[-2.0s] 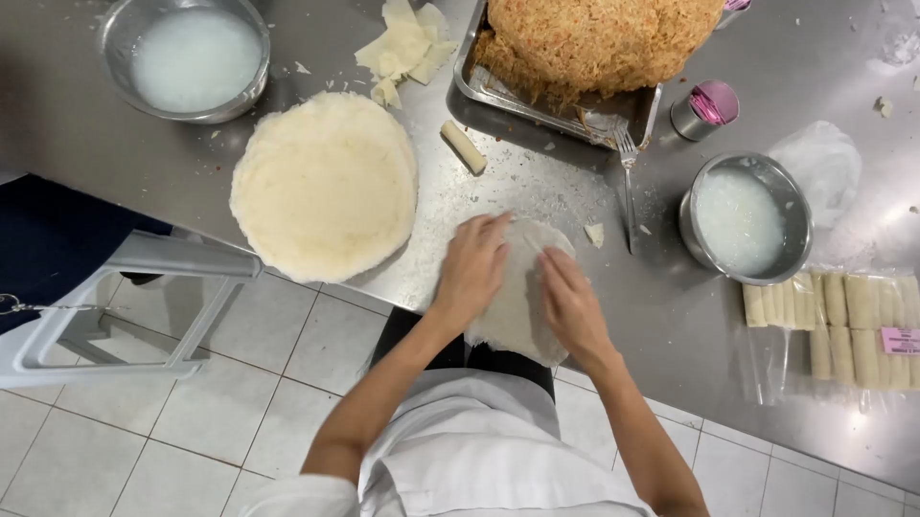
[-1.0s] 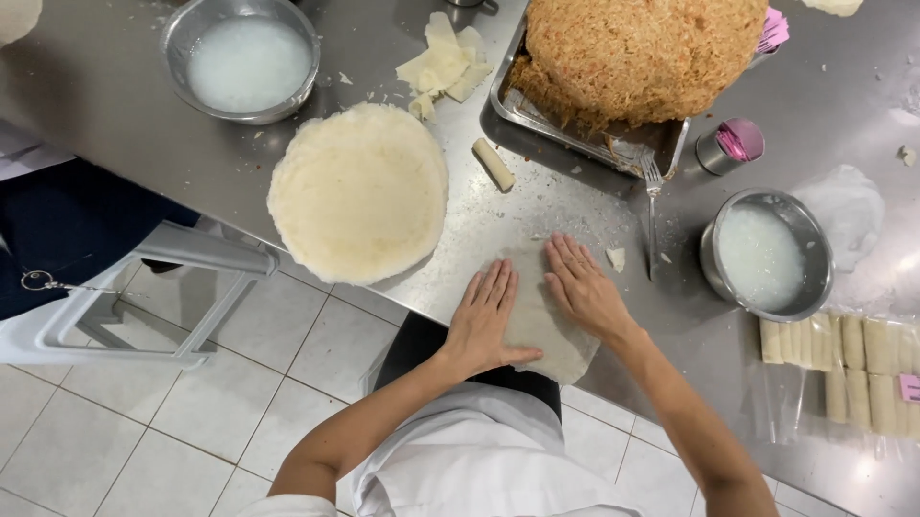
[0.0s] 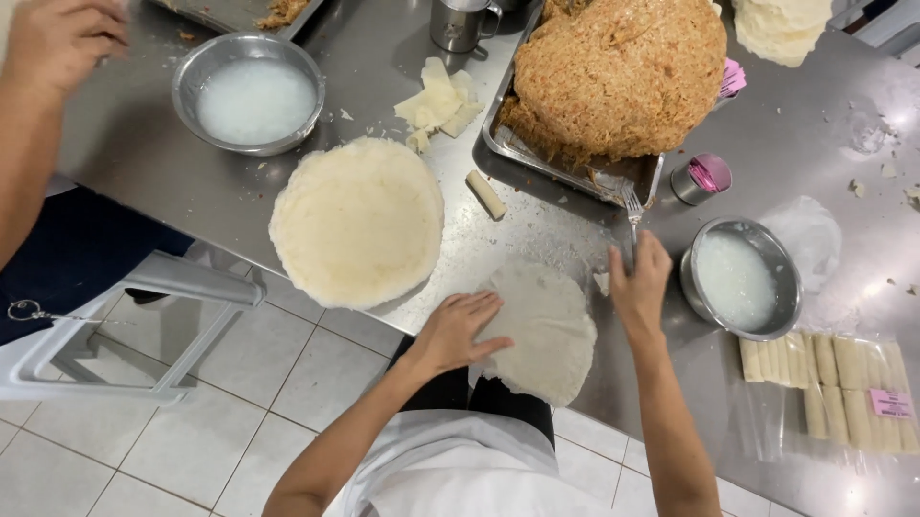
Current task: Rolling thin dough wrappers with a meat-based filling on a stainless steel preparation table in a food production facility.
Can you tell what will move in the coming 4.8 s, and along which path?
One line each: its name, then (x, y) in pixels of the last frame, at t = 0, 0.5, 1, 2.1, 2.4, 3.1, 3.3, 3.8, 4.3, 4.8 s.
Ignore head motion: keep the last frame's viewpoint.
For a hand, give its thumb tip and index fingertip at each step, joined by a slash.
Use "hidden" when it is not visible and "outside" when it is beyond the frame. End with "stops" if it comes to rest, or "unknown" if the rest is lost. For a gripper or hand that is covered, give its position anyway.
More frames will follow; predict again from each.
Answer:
metal fork: (634, 225) (708, 133) (681, 149) (606, 362) (570, 361) (647, 225) (647, 241) stops
thin dough wrapper / spring roll: (532, 330) (532, 330) (532, 330) (532, 330) (532, 330) (534, 326) (546, 314) (540, 320) (518, 310) (542, 313)
left hand: (512, 345)/(503, 301) (501, 319)/(496, 304) (499, 313)/(496, 302) (514, 401)/(521, 309) (506, 388)/(521, 310) (520, 374)/(523, 368) (536, 316)/(538, 296) (532, 346)/(543, 337) (469, 334)/(475, 319) (534, 366)/(545, 343)
right hand: (616, 249)/(634, 229) (713, 152)/(704, 132) (671, 145)/(659, 137) (601, 368)/(590, 361) (574, 367)/(565, 357) (637, 257)/(646, 217) (594, 286)/(588, 277) (577, 346)/(571, 332) (543, 354)/(533, 339) (702, 278)/(698, 283)

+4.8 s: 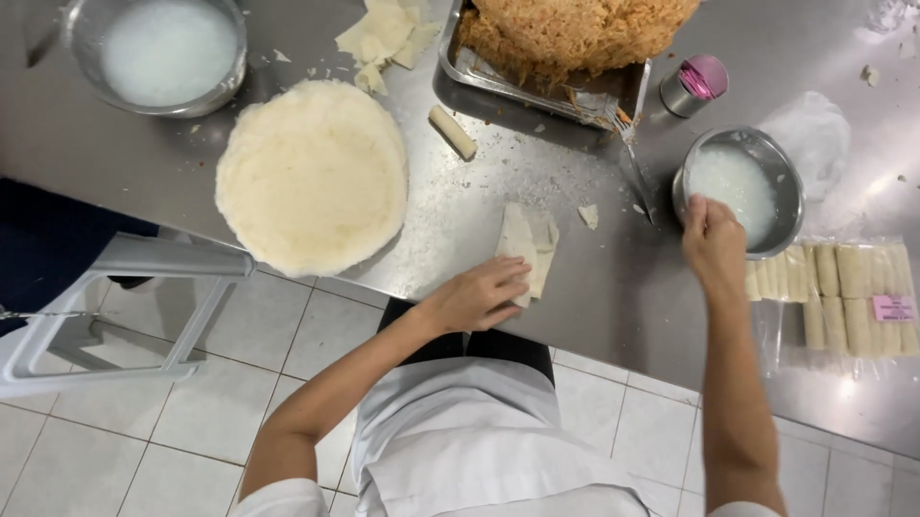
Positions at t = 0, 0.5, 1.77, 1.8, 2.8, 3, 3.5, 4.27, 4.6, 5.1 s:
thin dough wrapper / spring roll: (526, 254) (530, 252) (528, 254) (528, 257) (534, 235) (537, 237) (543, 221) (528, 244) (510, 254) (425, 142)
left hand: (521, 311)/(531, 286) (521, 294)/(541, 278) (517, 305)/(532, 284) (516, 308)/(533, 284) (532, 245)/(531, 229) (533, 225)/(525, 224) (532, 220)/(539, 216) (520, 257)/(508, 223) (504, 281)/(492, 242) (364, 204)/(362, 180)
right hand: (697, 197)/(693, 204) (553, 270)/(544, 245) (529, 292)/(530, 258) (523, 312)/(527, 272) (540, 255)/(542, 238) (552, 233)/(549, 229) (558, 219)/(552, 213) (535, 258)/(532, 239) (515, 261)/(515, 245) (556, 230)/(561, 202)

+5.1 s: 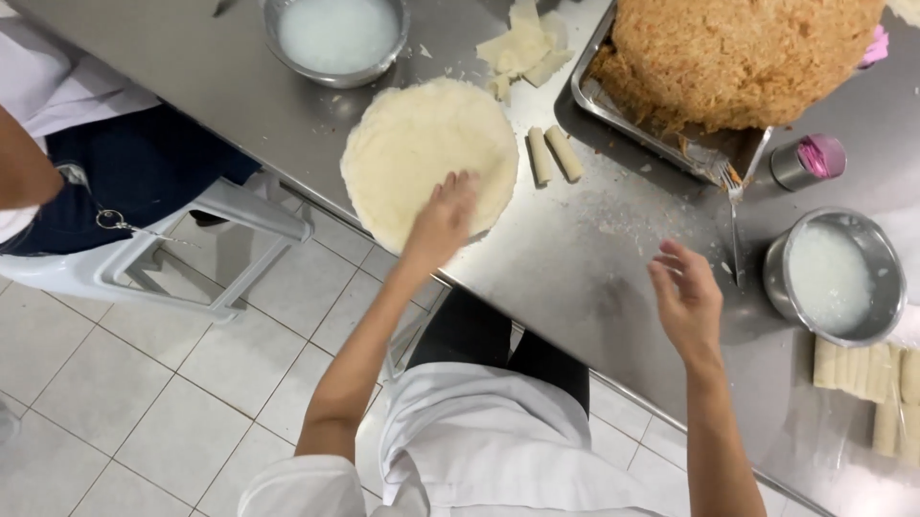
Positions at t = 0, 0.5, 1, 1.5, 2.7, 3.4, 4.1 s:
thin dough wrapper / spring roll: hidden hidden hidden hidden hidden (602, 270) (666, 286)
small stack of round dough wrappers: (430, 162) (443, 134) (597, 279) (596, 278) (602, 279) (571, 313) (551, 225)
left hand: (475, 200)/(476, 178) (449, 202)/(459, 162) (629, 301)/(623, 275) (518, 291)/(516, 275) (573, 323)/(554, 268) (536, 293)/(558, 251) (496, 187)/(492, 183)
right hand: (654, 266)/(667, 241) (828, 355)/(827, 339) (748, 322)/(739, 311) (545, 308)/(542, 308) (567, 318)/(557, 316) (619, 303)/(623, 294) (715, 273)/(717, 274)

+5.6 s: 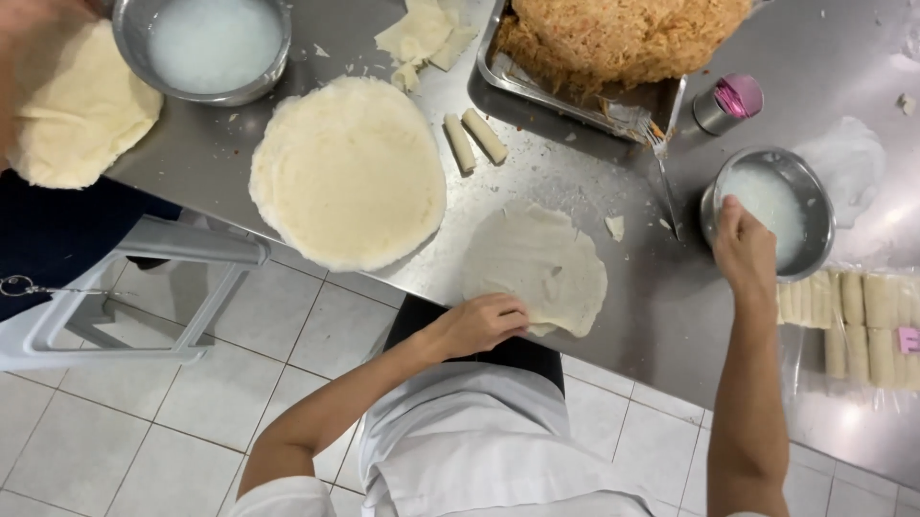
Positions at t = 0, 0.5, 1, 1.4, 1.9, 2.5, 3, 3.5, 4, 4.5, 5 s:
metal fork: (664, 178) (664, 178) (665, 167) (788, 54) (733, 76) (583, 313) (589, 312) (646, 172) (653, 180) stops
dollop of orange meat filling: hidden hidden hidden hidden (689, 30) (522, 311) (526, 311) (527, 311) hidden hidden hidden
left hand: (526, 331)/(521, 326) (515, 355)/(504, 344) (475, 252)/(472, 229) (467, 249)/(463, 235) (470, 248)/(465, 236) (527, 346)/(521, 256) (522, 343)/(518, 258) (508, 338)/(509, 336) (530, 313)/(543, 285) (517, 303)/(524, 282) (531, 313)/(548, 287)
right hand: (733, 199)/(724, 244) (524, 244)/(534, 204) (664, 190)/(668, 162) (787, 71)/(774, 36) (727, 67)/(714, 52) (570, 319)/(557, 316) (586, 316)/(573, 313) (645, 207)/(651, 157) (539, 321)/(530, 304) (544, 310)/(534, 292) (695, 229)/(691, 221)

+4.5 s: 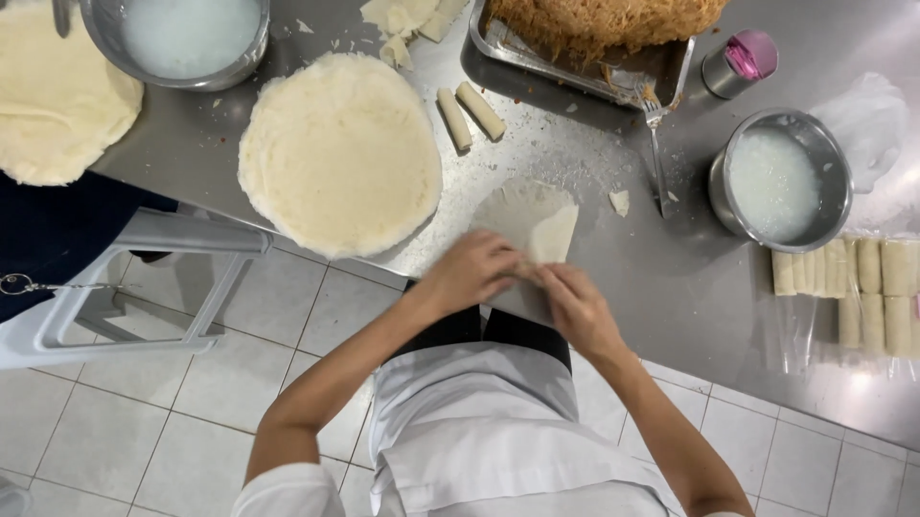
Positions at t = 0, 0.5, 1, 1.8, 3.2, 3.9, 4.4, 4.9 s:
thin dough wrapper / spring roll: (526, 237) (541, 238) (542, 234) (543, 225) (554, 191) (553, 244) (466, 102) (463, 103)
small stack of round dough wrappers: (339, 155) (339, 155) (339, 155) (339, 155) (339, 155) (339, 155) (339, 155) (504, 231)
left hand: (517, 281)/(523, 260) (531, 291)/(548, 264) (539, 289)/(552, 275) (532, 248)/(530, 245) (544, 198)/(558, 174) (551, 249)/(558, 242) (496, 154)/(465, 97) (551, 267)/(557, 240)
right hand: (545, 287)/(534, 270) (700, 197)/(696, 187) (577, 223)/(574, 193) (554, 260)/(553, 247) (566, 202)/(564, 185) (599, 245)/(602, 212) (609, 241)/(609, 212) (675, 286)/(676, 262)

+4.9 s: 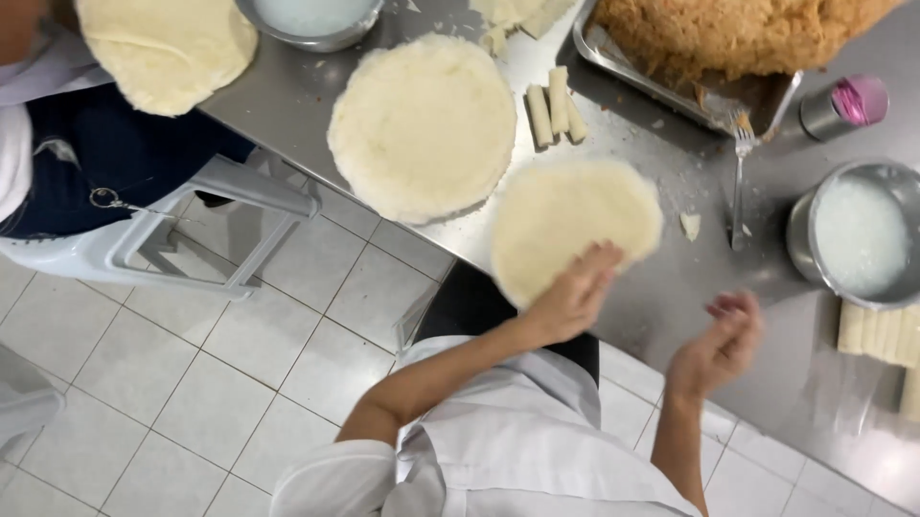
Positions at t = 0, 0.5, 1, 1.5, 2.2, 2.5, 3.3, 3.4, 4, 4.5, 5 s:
metal fork: (740, 177) (740, 177) (740, 177) (740, 177) (740, 177) (740, 177) (740, 177) (740, 177) (775, 141) (845, 84) (818, 98)
small stack of round dough wrappers: (572, 233) (594, 249) (596, 253) (597, 254) (572, 278) (578, 273) (401, 128) stops
thin translucent dough wrapper: hidden hidden hidden hidden (598, 226) (608, 248) (586, 305) (589, 289) (587, 258) stops
left hand: (614, 276)/(624, 251) (513, 274)/(509, 254) (555, 312)/(544, 274) (550, 287)/(534, 244) (529, 253)/(542, 224) (543, 246)/(559, 217) (565, 276)/(544, 280) (577, 256)/(564, 251) (561, 249)/(570, 225) (532, 219)/(533, 209) (531, 220)/(533, 210)
right hand: (741, 318)/(746, 294) (539, 290)/(535, 287) (550, 298)/(551, 301) (576, 273)/(581, 272) (648, 253)/(647, 219) (647, 240)/(634, 233) (609, 319)/(609, 319) (623, 304)/(625, 308) (775, 177)/(773, 157) (840, 116)/(826, 75) (813, 101)/(816, 80)

